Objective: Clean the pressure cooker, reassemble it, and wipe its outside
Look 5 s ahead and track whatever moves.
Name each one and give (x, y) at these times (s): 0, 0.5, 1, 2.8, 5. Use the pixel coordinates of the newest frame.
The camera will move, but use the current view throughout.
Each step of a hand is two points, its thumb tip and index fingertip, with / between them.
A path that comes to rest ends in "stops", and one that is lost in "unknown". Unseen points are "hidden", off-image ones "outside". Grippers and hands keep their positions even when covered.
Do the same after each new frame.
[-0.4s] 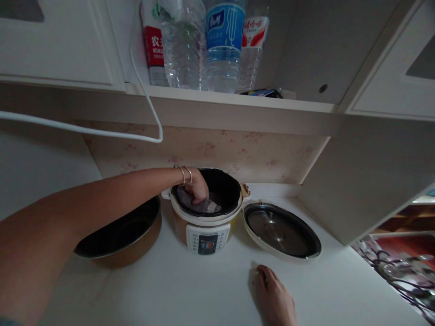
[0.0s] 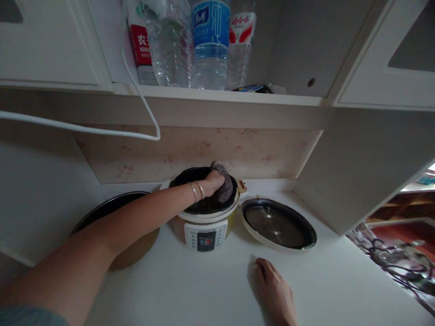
gray patterned cloth: (224, 184) (213, 202) (188, 211) outside outside
copper and black inner pot: (122, 231) (122, 231) (122, 231) (122, 231) (80, 218)
left hand: (225, 183)/(230, 184) (201, 206)/(212, 208) (181, 199)/(197, 194) outside unknown
right hand: (259, 265)/(254, 263) (259, 266)/(254, 264) (258, 276)/(253, 271) outside (124, 220)/(126, 224)

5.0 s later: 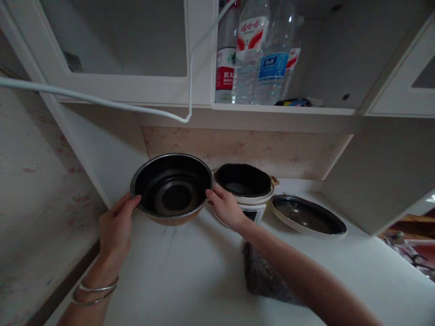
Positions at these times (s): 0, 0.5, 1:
copper and black inner pot: (173, 188) (237, 153) (245, 173)
right hand: (207, 190)/(204, 194) (267, 149)/(263, 150) (270, 172)/(266, 173)

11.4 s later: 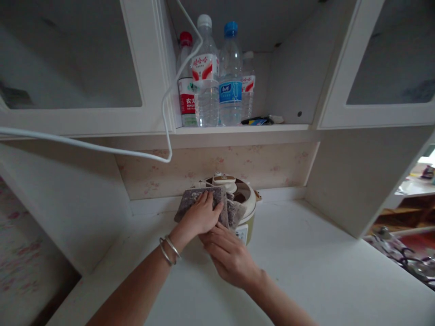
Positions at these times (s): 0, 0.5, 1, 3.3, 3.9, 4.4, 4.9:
gray patterned cloth: (211, 203) (208, 194) (208, 189) (239, 199) (254, 208) (256, 227) (256, 233)
left hand: (221, 202)/(211, 193) (210, 181)/(215, 180) (212, 176)/(215, 175) (267, 218)/(266, 202) (271, 223)/(273, 212) (265, 243)/(269, 236) (264, 251)/(269, 245)
right hand: (213, 248)/(203, 247) (272, 271)/(265, 260) stops

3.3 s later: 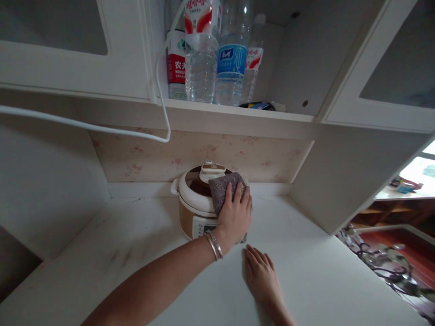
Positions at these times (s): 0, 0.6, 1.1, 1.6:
gray patterned cloth: (226, 190) (241, 200) (240, 219) (239, 225)
left hand: (252, 212)/(254, 196) (256, 217)/(259, 206) (246, 235)/(252, 229) (245, 242)/(250, 236)

